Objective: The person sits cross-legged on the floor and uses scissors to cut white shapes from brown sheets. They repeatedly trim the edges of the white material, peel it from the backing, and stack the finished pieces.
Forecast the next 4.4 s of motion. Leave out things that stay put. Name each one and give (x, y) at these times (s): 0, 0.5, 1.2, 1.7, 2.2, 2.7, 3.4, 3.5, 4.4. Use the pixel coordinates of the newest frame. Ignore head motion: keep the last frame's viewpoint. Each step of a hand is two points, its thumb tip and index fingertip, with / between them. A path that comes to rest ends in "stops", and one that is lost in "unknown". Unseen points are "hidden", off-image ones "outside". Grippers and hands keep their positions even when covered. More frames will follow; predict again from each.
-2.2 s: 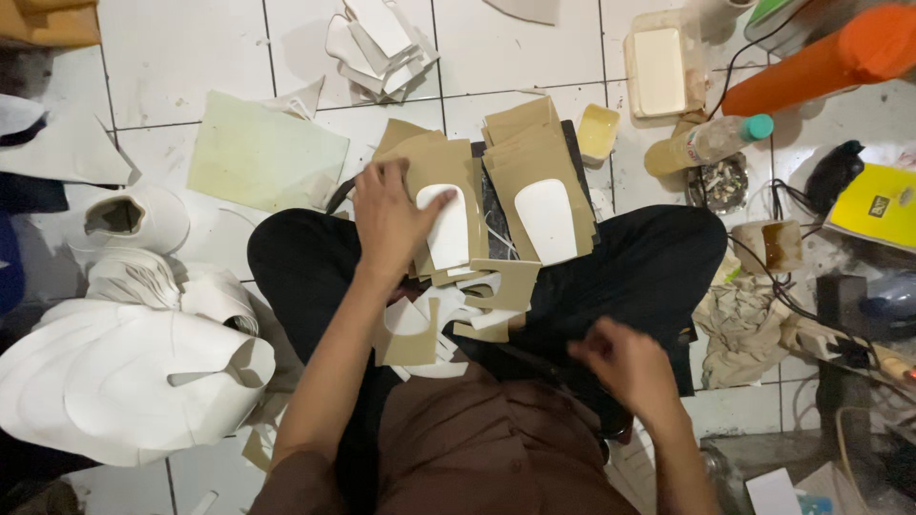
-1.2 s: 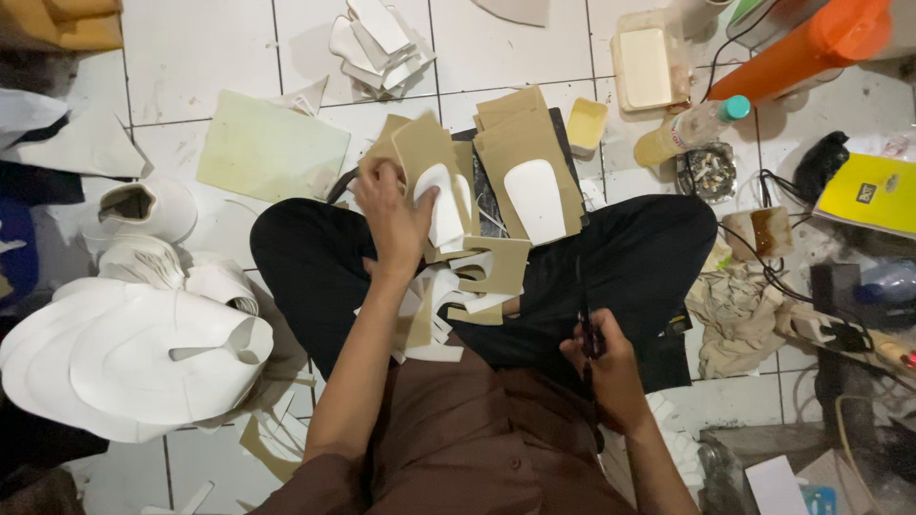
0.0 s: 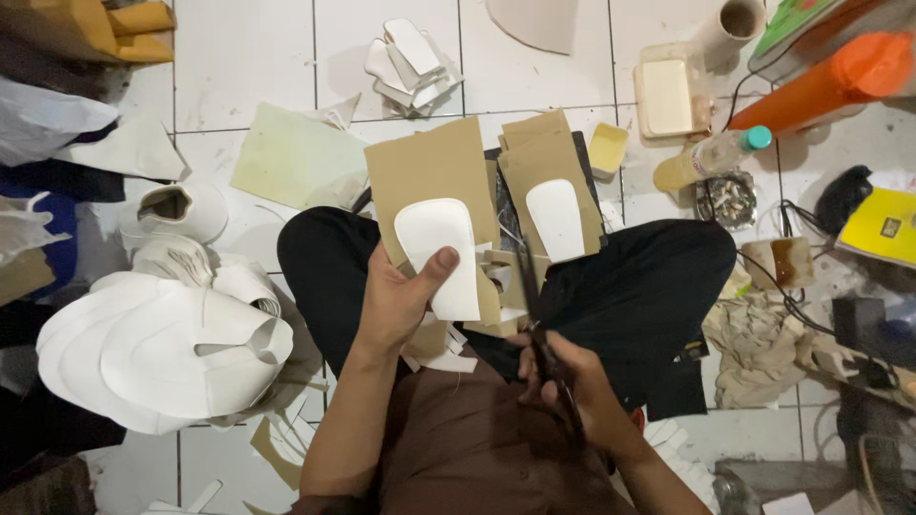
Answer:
large black scissors: (540, 340) (544, 336) (556, 345) (545, 350) (539, 359) (535, 357) (540, 352) (539, 353) (544, 381)
white shoe tongue on brown sheet: (437, 240) (480, 269) (495, 278) (498, 294) (471, 301) (468, 318) (467, 313) (464, 308) (443, 319)
left hand: (451, 251)/(443, 221) (505, 279)/(469, 234) (519, 287)/(500, 249) (500, 283)/(491, 284) (495, 301)/(476, 309) (503, 325)/(486, 326) (478, 298)/(474, 276) (473, 299)/(469, 272) (459, 315)/(454, 279)
right hand: (547, 380)/(511, 339) (547, 388)/(509, 325) (541, 371)/(508, 353) (567, 407)/(528, 381) (571, 423)/(521, 387) (581, 420)/(529, 384) (586, 412)/(524, 389) (577, 408)/(533, 401) (575, 433)/(560, 418)

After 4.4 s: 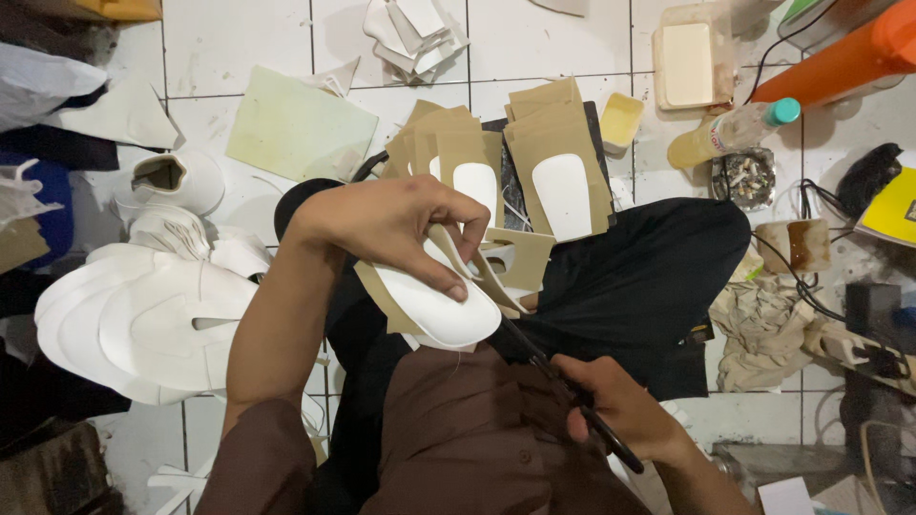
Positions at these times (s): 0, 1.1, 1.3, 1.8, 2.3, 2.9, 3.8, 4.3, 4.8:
large black scissors: (547, 368) (560, 347) stops
white shoe tongue on brown sheet: (444, 302) (486, 266) (499, 279) (505, 249) (502, 254) (504, 261) (492, 247) (487, 250) (500, 261)
left hand: (461, 298)/(456, 261) (460, 259)/(467, 248) (477, 267)/(493, 254) (462, 224)/(510, 211) (489, 240)/(501, 238) (524, 316)/(523, 281) (493, 235)/(500, 225) (503, 241)/(485, 239) (529, 262)/(510, 262)
right hand: (577, 422)/(561, 403) (538, 262)/(537, 252) (564, 242)/(555, 239) (535, 226)/(546, 226) (542, 208)/(539, 216) (506, 207)/(509, 214) (550, 226)/(536, 231) (515, 255)/(532, 238) (553, 250)/(550, 242)

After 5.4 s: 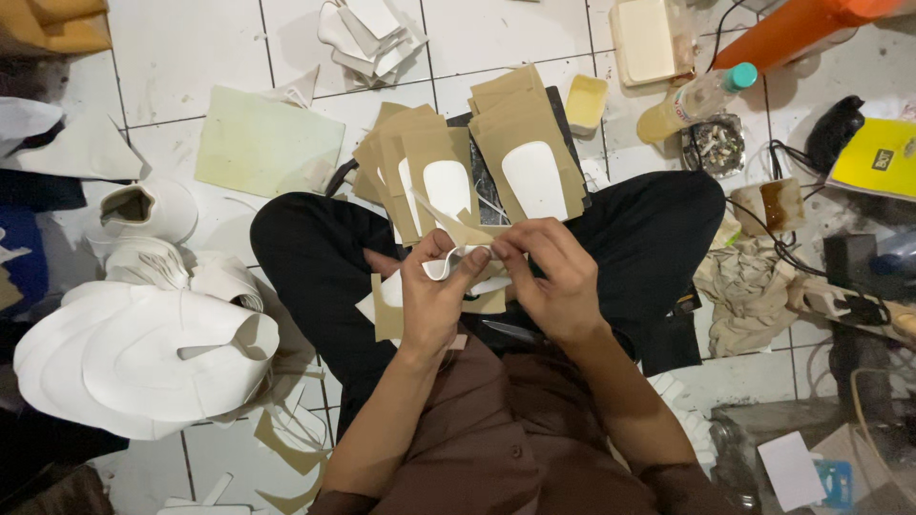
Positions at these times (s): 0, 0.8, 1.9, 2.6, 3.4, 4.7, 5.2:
white shoe tongue on brown sheet: (465, 257) (473, 256) (466, 251) (474, 252) (488, 255) (486, 269) (478, 282)
left hand: (488, 246)/(465, 260) (495, 256)/(476, 262) (474, 251)/(464, 230) (475, 246)/(473, 234) (479, 249)/(461, 250) (496, 266)/(490, 243) (492, 267)/(482, 240)
right hand: (499, 242)/(497, 243) (499, 236)/(501, 231) (506, 233)/(512, 228) (493, 237)/(499, 223) (501, 241)/(512, 236) (484, 277)/(492, 252) (487, 272)/(496, 259)

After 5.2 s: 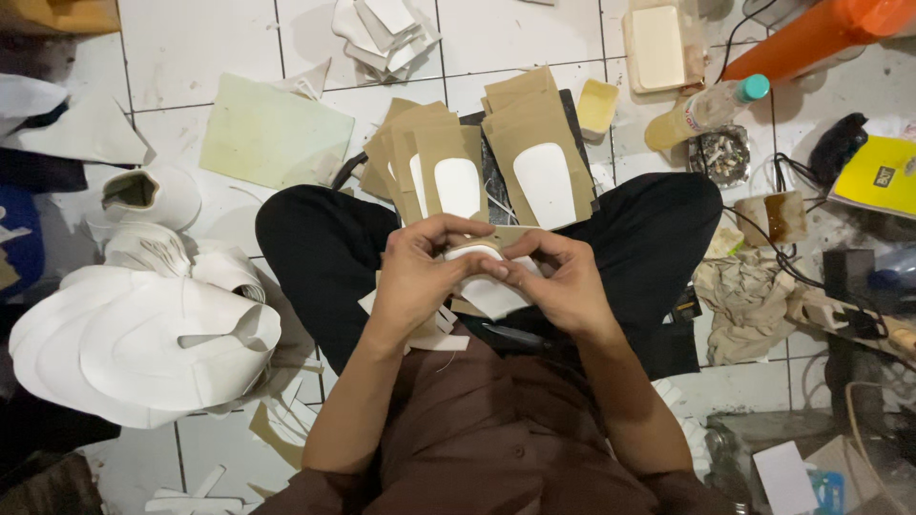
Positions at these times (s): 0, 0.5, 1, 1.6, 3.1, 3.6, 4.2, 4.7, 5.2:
white shoe tongue on brown sheet: (488, 279) (491, 276) (492, 259) (492, 254) (494, 262) (489, 248) (479, 231) (473, 224) (395, 34)
left hand: (504, 263)/(494, 236) (487, 266)/(479, 247) (493, 241)/(482, 231) (487, 245)/(476, 247) (499, 247)/(489, 220) (488, 240)/(476, 219) (462, 224)/(457, 222) (460, 200)/(456, 204) (397, 65)/(359, 46)
right hand: (496, 269)/(505, 257) (507, 259)/(516, 251) (519, 227)/(518, 228) (492, 240)/(515, 194) (514, 229)/(519, 231) (497, 232)/(520, 183) (501, 219)/(511, 208) (492, 205)/(503, 202) (552, 158)/(542, 151)

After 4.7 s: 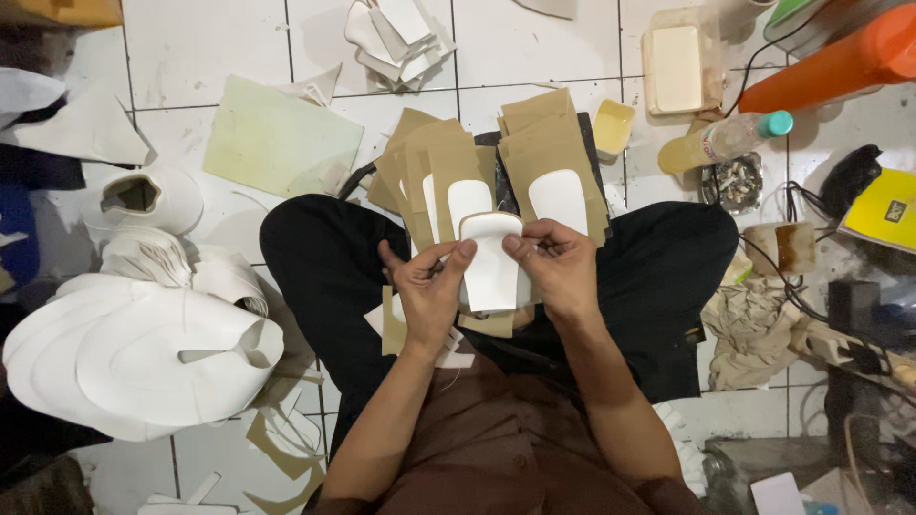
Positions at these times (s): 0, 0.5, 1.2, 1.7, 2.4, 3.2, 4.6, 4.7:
large black scissors: (547, 360) (547, 360) (547, 360) (547, 360) (547, 360) (579, 356) (560, 352) (560, 357)
white shoe tongue on brown sheet: (491, 260) (417, 54) (442, 37) stops
white shoe tongue on brown sheet: (557, 197) (557, 197) (555, 200) (523, 251) (486, 269) (436, 260) (499, 300) (498, 302)
left hand: (480, 239)/(475, 241) (417, 87)/(379, 64) (506, 210)/(491, 185) (534, 251)/(521, 231) (512, 300)/(497, 259) (458, 277)/(441, 231) (530, 317)/(511, 272) (516, 310)/(495, 259)
right hand: (509, 238)/(520, 234) (573, 194)/(562, 184) (539, 230)/(586, 198) (539, 287)/(598, 252) (559, 313)/(544, 302) (566, 393)/(571, 387) (562, 417)/(509, 360) (597, 445)/(521, 385)

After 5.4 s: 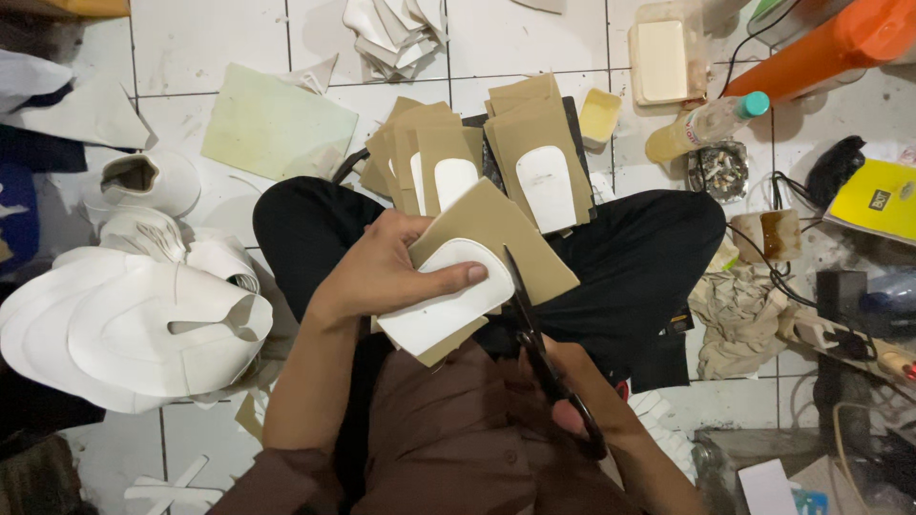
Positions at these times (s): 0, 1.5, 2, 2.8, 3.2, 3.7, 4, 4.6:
large black scissors: (531, 340) (543, 352) (534, 341) (539, 360) (548, 348) (541, 350) (541, 350) hidden
white shoe tongue on brown sheet: (461, 283) (453, 290) (460, 299) (429, 305) (424, 310) (476, 360) (378, 252) (491, 301)
left hand: (481, 275)/(479, 261) (460, 297)/(453, 269) (471, 274)/(463, 254) (455, 294)/(441, 272) (436, 304)/(453, 270) (490, 342)/(519, 325) (356, 226)/(378, 204) (524, 364)/(499, 260)
right hand: (532, 363)/(526, 370) (586, 418)/(563, 410) (517, 362)/(515, 376) (581, 424)/(560, 403) (559, 397)/(575, 389) (521, 364)/(548, 269) (495, 355)/(501, 271) (479, 337)/(499, 323)

